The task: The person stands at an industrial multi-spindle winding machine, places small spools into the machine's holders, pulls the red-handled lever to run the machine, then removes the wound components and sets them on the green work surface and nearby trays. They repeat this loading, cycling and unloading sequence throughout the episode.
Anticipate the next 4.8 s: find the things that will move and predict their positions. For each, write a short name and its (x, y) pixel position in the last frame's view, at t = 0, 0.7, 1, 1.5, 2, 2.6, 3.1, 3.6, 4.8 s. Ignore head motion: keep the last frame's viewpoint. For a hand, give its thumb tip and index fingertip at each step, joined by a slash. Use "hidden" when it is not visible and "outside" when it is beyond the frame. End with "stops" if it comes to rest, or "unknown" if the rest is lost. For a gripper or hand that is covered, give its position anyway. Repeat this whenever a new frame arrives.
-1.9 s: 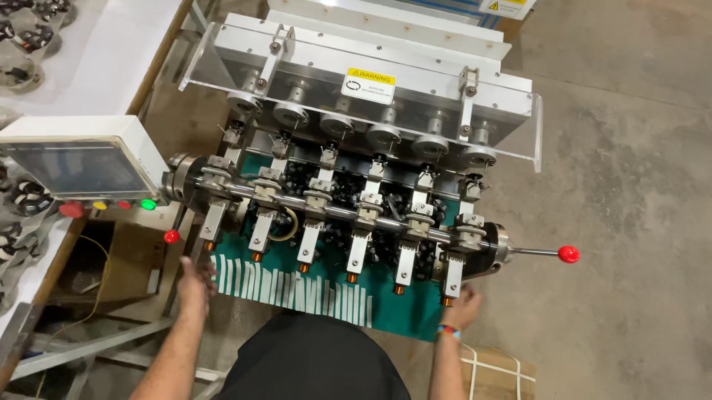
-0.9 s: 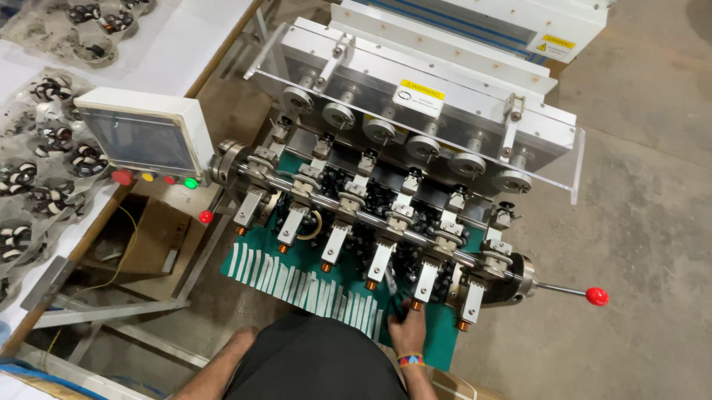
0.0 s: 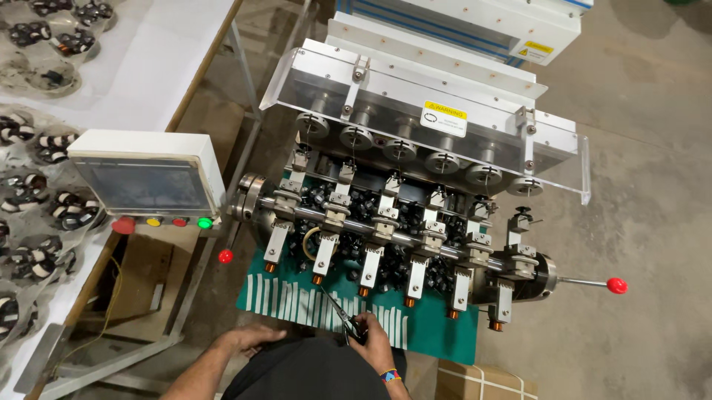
black-handled scissors: (349, 323) (342, 320) (341, 315) (337, 317) (340, 318) (340, 319) (348, 324) (432, 327) (592, 258)
left hand: (295, 328)/(284, 343) (292, 337)/(283, 338) (282, 329)/(268, 339) (271, 332)/(261, 336) (272, 333)/(264, 334) (272, 332)/(265, 333) (277, 334)/(268, 338) (321, 337)/(316, 338) (538, 228)/(525, 228)
right hand: (350, 337)/(360, 317) (341, 332)/(350, 317) (337, 328)/(347, 314) (333, 330)/(343, 314) (338, 328)/(347, 315) (336, 328)/(347, 315) (343, 334)/(353, 321) (441, 340)/(437, 319) (602, 263)/(597, 249)

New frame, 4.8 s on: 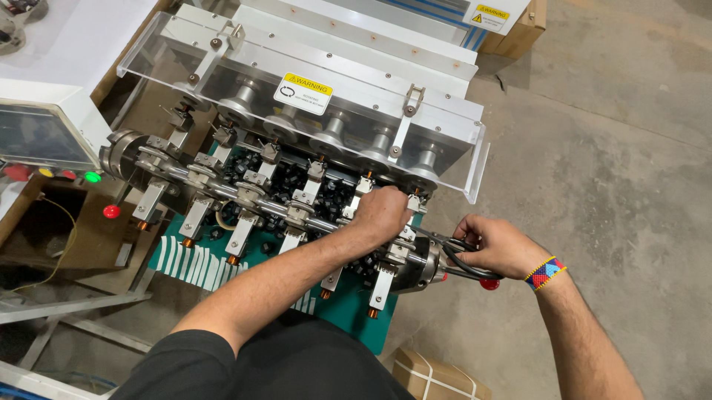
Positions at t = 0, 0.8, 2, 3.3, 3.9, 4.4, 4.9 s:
black-handled scissors: (451, 251) (384, 235) (325, 224) (255, 203) (206, 174) (178, 159) (153, 147)
left hand: (411, 214)/(400, 213) (367, 195)/(356, 197) (307, 175)/(299, 178) (233, 151)/(223, 151) (205, 141)/(198, 141) (138, 114)/(131, 116) (158, 119)/(152, 120)
right hand: (456, 258)/(461, 242) (391, 245)/(398, 223) (329, 236)/(338, 212) (253, 212)/(273, 184) (208, 187)/(222, 165) (171, 179)/(202, 151) (150, 159)/(168, 136)

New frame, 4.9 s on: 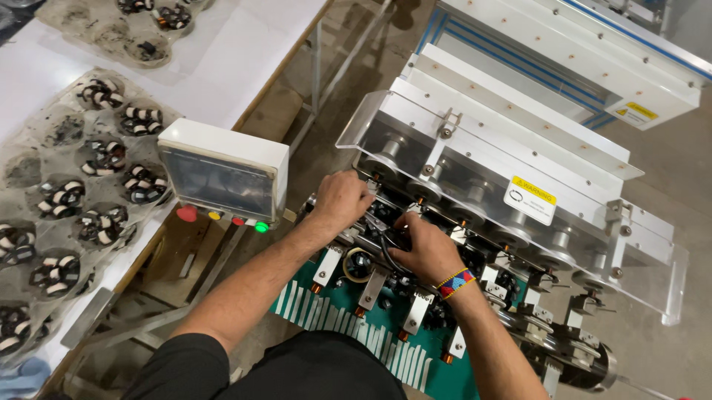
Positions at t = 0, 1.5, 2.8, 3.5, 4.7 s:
left hand: (374, 199)/(364, 196) outside outside outside outside
right hand: (389, 252)/(401, 227) outside outside outside outside

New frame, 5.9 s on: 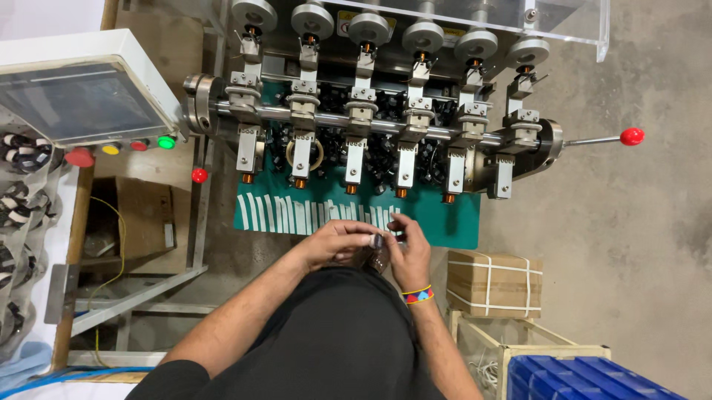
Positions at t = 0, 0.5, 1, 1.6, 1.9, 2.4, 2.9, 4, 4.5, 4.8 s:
copper-wound black spool: (377, 240) (375, 242) (424, 236) (441, 222) stops
copper-wound black spool: (449, 198) (449, 198) (449, 198) (449, 198) (452, 197) (387, 222) (381, 219) (385, 225) (376, 230) (371, 221)
white tape strip: hidden hidden hidden hidden hidden (401, 214) (401, 214) (401, 214) (395, 222) (381, 231)
left hand: (368, 239)/(380, 231) (370, 253)/(377, 212) (418, 244)/(412, 233) (441, 226)/(440, 218) (429, 249)/(430, 243) (387, 233)/(391, 213) (377, 231)/(380, 214) (392, 235)/(384, 219) (381, 240)/(373, 223) (375, 231)/(371, 209)
right hand: (390, 232)/(394, 222) (378, 238)/(380, 233) (433, 232)/(431, 231) (451, 233)/(449, 226) (455, 195)/(440, 207) (403, 228)/(392, 252) (396, 228)/(387, 239) (403, 219)/(404, 210) (389, 210)/(389, 204) (385, 234)/(385, 226)

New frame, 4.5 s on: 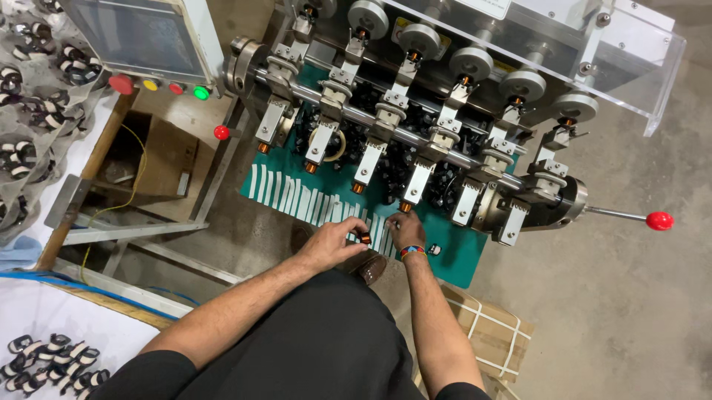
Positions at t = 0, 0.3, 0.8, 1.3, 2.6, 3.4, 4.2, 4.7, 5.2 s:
copper-wound black spool: (364, 237) (362, 226) (373, 232) (373, 239) (446, 274) (449, 247) stops
copper-wound black spool: (406, 207) (406, 207) (406, 207) (406, 207) (406, 207) (404, 204) (365, 214) (381, 226) (377, 220)
white tape strip: (389, 237) (369, 239) (374, 241) (369, 238) hidden hidden hidden hidden hidden
left hand: (365, 248)/(364, 229) (363, 237)/(365, 215) (368, 240)/(381, 220) (360, 235)/(372, 236) (408, 234)/(401, 223) (379, 239)/(386, 235) (360, 226)/(369, 209) (375, 233)/(383, 218) (377, 230)/(373, 218)
right hand: (387, 223)/(389, 217) (372, 243)/(374, 236) (375, 246)/(382, 236) (382, 246)/(381, 239) (444, 272)/(446, 266) (412, 215)/(400, 208) (364, 245)/(365, 249) (394, 246)/(383, 254) (391, 256)/(390, 250)

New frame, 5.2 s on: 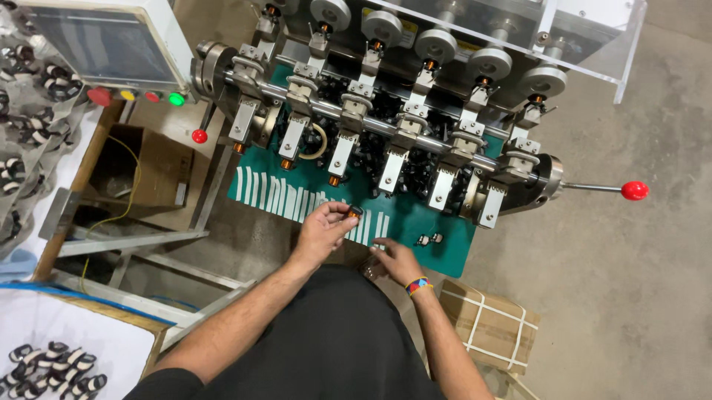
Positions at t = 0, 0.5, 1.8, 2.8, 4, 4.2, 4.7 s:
copper-wound black spool: (354, 212) (341, 234) (341, 231) (399, 270) (406, 220) stops
copper-wound black spool: (334, 180) (334, 180) (334, 180) (334, 180) (334, 191) (305, 226) (318, 221)
white tape strip: (378, 226) (378, 231) (347, 233) (398, 267) hidden hidden hidden
left hand: (353, 222)/(350, 210) (341, 244)/(336, 230) (338, 232)/(349, 229) (390, 257)/(383, 249) (298, 223)/(306, 210) (293, 232)/(309, 215) (314, 229)/(327, 210)
right hand: (374, 249)/(373, 243) (379, 215)/(380, 207) (353, 249)/(354, 246) (403, 272)/(406, 264) (336, 192)/(323, 204) (325, 220)/(315, 242) (323, 230)/(328, 230)

